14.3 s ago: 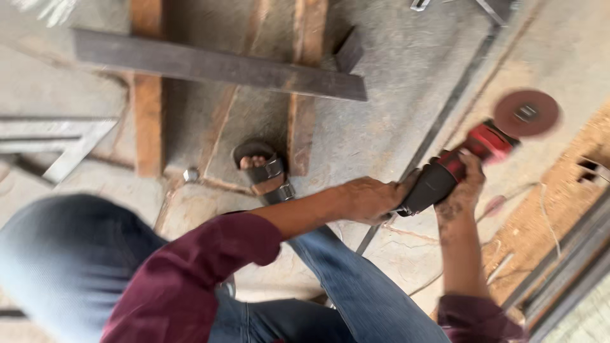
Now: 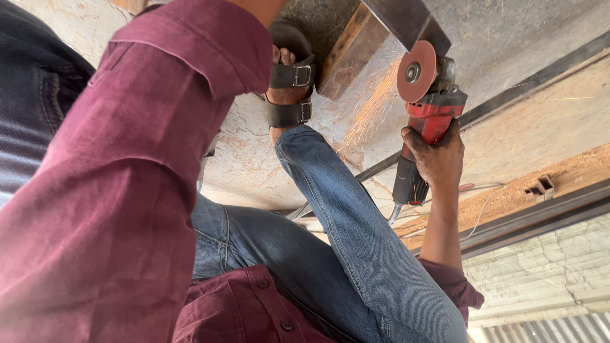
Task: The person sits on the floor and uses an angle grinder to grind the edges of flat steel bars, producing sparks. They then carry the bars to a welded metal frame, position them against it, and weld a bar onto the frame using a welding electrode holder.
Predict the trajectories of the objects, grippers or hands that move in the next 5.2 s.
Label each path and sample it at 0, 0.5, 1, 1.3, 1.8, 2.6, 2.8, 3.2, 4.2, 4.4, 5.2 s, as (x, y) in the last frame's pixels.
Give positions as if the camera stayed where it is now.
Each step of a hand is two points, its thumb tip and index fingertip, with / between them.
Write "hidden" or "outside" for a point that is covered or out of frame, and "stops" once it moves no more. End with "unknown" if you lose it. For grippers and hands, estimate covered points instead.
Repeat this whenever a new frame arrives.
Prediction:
red and black angle grinder: (427, 129) (430, 129) (402, 165) (412, 155) (448, 119) (444, 114) (439, 114) (436, 115) (428, 118) (432, 118) (416, 150)
right hand: (405, 132)/(432, 119) (406, 133)/(431, 120) (387, 165)/(399, 156) (399, 154)/(411, 142) (428, 118)/(444, 106) (424, 115)/(443, 102) (418, 114)/(442, 103) (416, 115)/(437, 103) (407, 121)/(415, 113) (407, 119)/(427, 107) (399, 151)/(418, 137)

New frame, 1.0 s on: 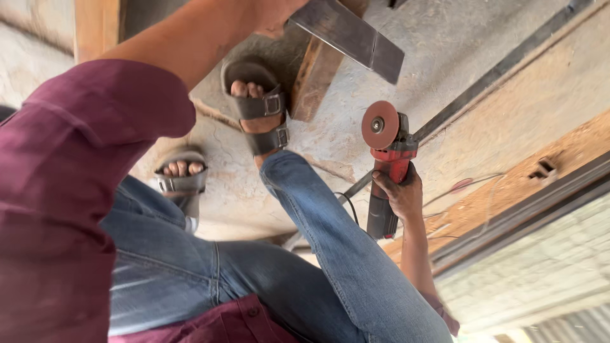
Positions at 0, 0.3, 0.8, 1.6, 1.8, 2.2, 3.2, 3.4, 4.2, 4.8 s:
red and black angle grinder: (391, 171) (398, 160) (421, 120) (417, 117) (413, 117) (410, 119) (404, 123) (407, 122) (400, 155) (397, 140)
dark steel bar: hidden outside outside outside outside outside outside outside (234, 10) outside
right hand: (376, 174)/(387, 164) (385, 161)/(395, 148) (402, 123)/(416, 109) (398, 120)/(414, 106) (393, 121)/(414, 107) (391, 122)/(410, 108) (386, 129)/(391, 120) (384, 127)/(401, 113) (383, 159)/(399, 143) (377, 144)/(399, 128)

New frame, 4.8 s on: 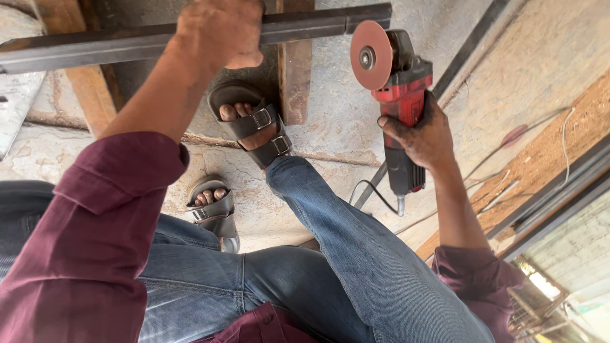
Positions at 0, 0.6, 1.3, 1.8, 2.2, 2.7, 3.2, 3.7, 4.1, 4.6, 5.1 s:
red and black angle grinder: (402, 112) (386, 146) (384, 136) (384, 124) (387, 103) (391, 117) (414, 99) (408, 80) (421, 71) (410, 81) (392, 89)
dark steel bar: (195, 38) (212, 66) (250, 82) (247, 78) (247, 79) (262, 73) (262, 65) stops
metal triangle square: (14, 105) (14, 105) (14, 105) (14, 105) (14, 105) (14, 105) (14, 105) (14, 105) (14, 105) outside outside
left hand: (255, 56)/(245, 20) (253, 80)/(254, 39) (270, 92)/(264, 41) (267, 88)/(265, 32) (269, 87)/(265, 34) (269, 95)/(263, 43) (360, 167)/(388, 146) (385, 126)/(397, 105) (406, 130)/(414, 93) outside outside
right hand: (380, 124)/(403, 99) (372, 149)/(386, 132) (366, 138)/(384, 123) (365, 128)/(385, 116) (369, 107)/(389, 95) (375, 117)/(391, 104) (409, 92)/(411, 92) (406, 70)/(401, 64) (432, 57)/(419, 51) (400, 79)/(401, 79) (379, 83)/(415, 88)

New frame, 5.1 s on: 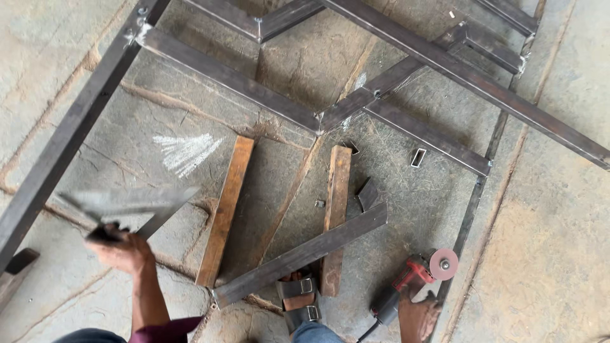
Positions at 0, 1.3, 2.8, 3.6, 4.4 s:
metal triangle square: (133, 210) (336, 250) (327, 234) (330, 234) (334, 243)
left hand: (113, 225)/(107, 225) (340, 231)/(332, 225) (324, 243)/(319, 217) (328, 244)/(326, 218) (257, 180)/(252, 168)
right hand: (399, 281)/(432, 289) (349, 289)/(350, 287) (341, 257)/(341, 261) (346, 257)/(340, 262) (362, 270)/(371, 275)

